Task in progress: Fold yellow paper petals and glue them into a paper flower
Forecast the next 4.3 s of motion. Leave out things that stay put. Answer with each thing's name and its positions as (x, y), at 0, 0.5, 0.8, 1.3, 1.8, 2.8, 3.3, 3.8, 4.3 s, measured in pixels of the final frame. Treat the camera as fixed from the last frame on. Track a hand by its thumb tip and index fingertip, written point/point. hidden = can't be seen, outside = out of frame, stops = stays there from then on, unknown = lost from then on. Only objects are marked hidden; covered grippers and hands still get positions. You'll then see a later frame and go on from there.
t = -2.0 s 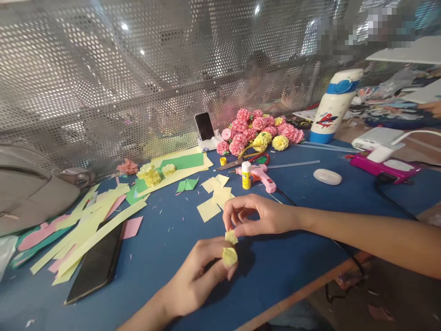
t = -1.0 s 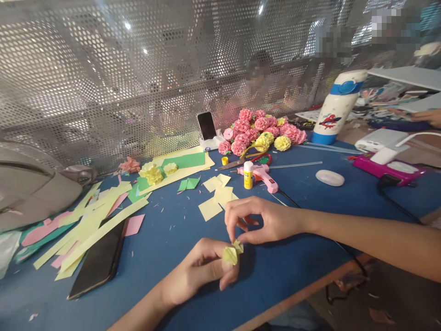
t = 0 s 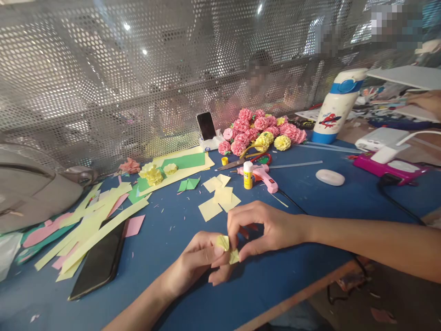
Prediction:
stack of folded yellow paper petals: (223, 243) (224, 244) (224, 245) (225, 245) (223, 244) (224, 244) (222, 240) (217, 230) (219, 231)
single folded yellow paper petal: (234, 257) (235, 259) (236, 260) (236, 259) (234, 258) (235, 258) (234, 252) (230, 243) (230, 246)
left hand: (227, 246)/(214, 267) (229, 249)/(214, 267) (229, 249)/(216, 269) (229, 249)/(216, 269) (228, 248)/(216, 268) (230, 248)/(216, 268) (226, 242)/(218, 265) (221, 233)/(217, 255) (223, 234)/(218, 257)
right hand: (242, 271)/(237, 252) (244, 275)/(237, 253) (244, 275)/(238, 254) (240, 267)/(237, 254) (242, 266)/(235, 254) (236, 254)/(236, 253) (233, 246)/(235, 245) (231, 241)/(233, 238) (230, 248)/(235, 238)

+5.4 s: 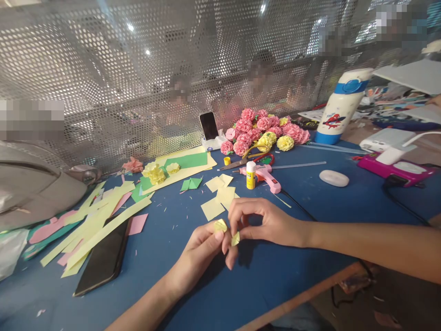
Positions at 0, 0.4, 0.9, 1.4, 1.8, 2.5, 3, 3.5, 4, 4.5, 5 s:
stack of folded yellow paper petals: (220, 226) (213, 217) (217, 225) (216, 226) (216, 226) (216, 227) (217, 226) (223, 236) (223, 234) stops
single folded yellow paper petal: (236, 239) (236, 210) (236, 223) (235, 223) (234, 221) (244, 231) (238, 237) (235, 237) stops
left hand: (225, 229)/(224, 253) (221, 220)/(225, 243) (224, 226)/(227, 233) (220, 226)/(225, 232) (221, 226)/(226, 233) (221, 227)/(227, 232) (221, 226)/(226, 231) (228, 235)/(235, 232) (225, 232)/(234, 230) (222, 231)/(233, 229) (222, 230)/(231, 229)
right hand: (233, 238)/(236, 238) (235, 214)/(235, 208) (236, 229)/(239, 223) (236, 230)/(230, 218) (235, 228)/(228, 219) (240, 235)/(242, 238) (239, 244)/(237, 228) (237, 243)/(234, 237) (233, 242)/(234, 229) (236, 244)/(235, 229) (234, 241)/(232, 233)

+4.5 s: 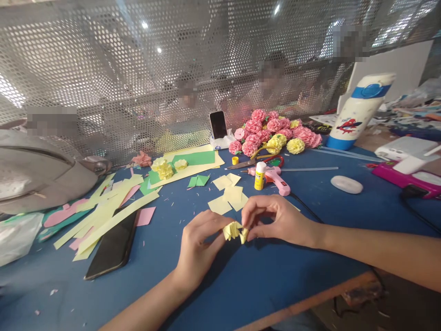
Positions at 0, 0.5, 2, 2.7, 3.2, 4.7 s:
single folded yellow paper petal: (243, 235) (244, 234) (242, 233) (242, 235) (240, 226) (246, 224)
left hand: (231, 228)/(242, 227) (231, 227)/(240, 227) (237, 231)/(238, 246) (240, 231)/(236, 250) (238, 227)/(232, 252) (242, 231)/(244, 245)
right hand: (246, 241)/(245, 227) (244, 238)/(242, 231) (239, 229)/(246, 223) (240, 231)/(246, 229) (243, 238)/(241, 220) (246, 224)/(255, 226)

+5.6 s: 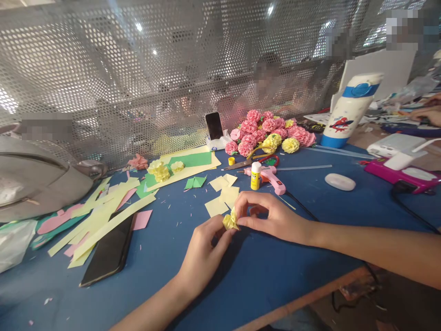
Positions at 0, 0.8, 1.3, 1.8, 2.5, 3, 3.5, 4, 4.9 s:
stack of folded yellow paper petals: (229, 222) (230, 225) (230, 226) (229, 226) (232, 234) (234, 236) (236, 232) stops
single folded yellow paper petal: (234, 218) (235, 224) (235, 226) (240, 222) (242, 234) (240, 235) hidden hidden hidden
left hand: (233, 226)/(234, 239) (234, 229)/(235, 240) (234, 230)/(235, 242) (227, 227)/(230, 238) (231, 231)/(238, 232) (230, 230)/(238, 233) (233, 234)/(234, 245) (235, 236)/(237, 250) (237, 232)/(245, 253)
right hand: (238, 222)/(241, 220) (236, 228)/(239, 219) (236, 234)/(239, 223) (242, 234)/(242, 220) (246, 247)/(243, 232) (248, 252)/(243, 230) (241, 245)/(245, 233) (238, 238)/(245, 242) (237, 241)/(247, 232)

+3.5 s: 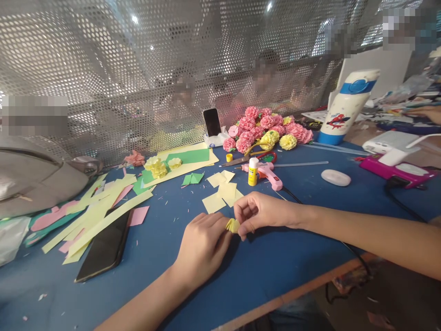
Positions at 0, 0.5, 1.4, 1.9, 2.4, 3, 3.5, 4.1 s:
left hand: (230, 229)/(231, 239) (232, 230)/(234, 244) (234, 226)/(241, 247) (237, 226)/(239, 244) (242, 231)/(248, 255) (242, 231)/(251, 253) (243, 231)/(244, 246) (238, 230)/(237, 249)
right hand: (238, 239)/(242, 227) (234, 232)/(241, 236) (234, 235)/(243, 226) (235, 222)/(236, 222) (234, 225)/(237, 225) (235, 228)/(241, 229) (235, 231)/(233, 217) (235, 235)/(235, 232)

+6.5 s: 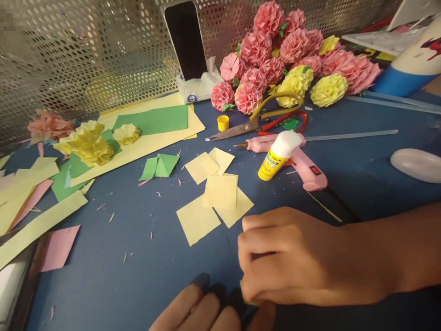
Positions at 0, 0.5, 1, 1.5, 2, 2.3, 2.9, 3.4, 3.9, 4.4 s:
stack of folded yellow paper petals: hidden (247, 286) (250, 290) (252, 294) (248, 293) (245, 292) (250, 295) (248, 292) (253, 303) (264, 330)
yellow glue stick: (277, 157) (277, 157) (277, 157) (313, 292) (269, 318) (279, 299) (281, 294) (285, 303) (275, 169) (283, 185)
right hand: (250, 293)/(257, 299) (272, 325)/(281, 303) (286, 177)/(281, 146) outside/(258, 297) outside outside/(267, 320) outside/(269, 318) outside/(271, 328) (294, 160)/(262, 156) (279, 222)/(248, 192)

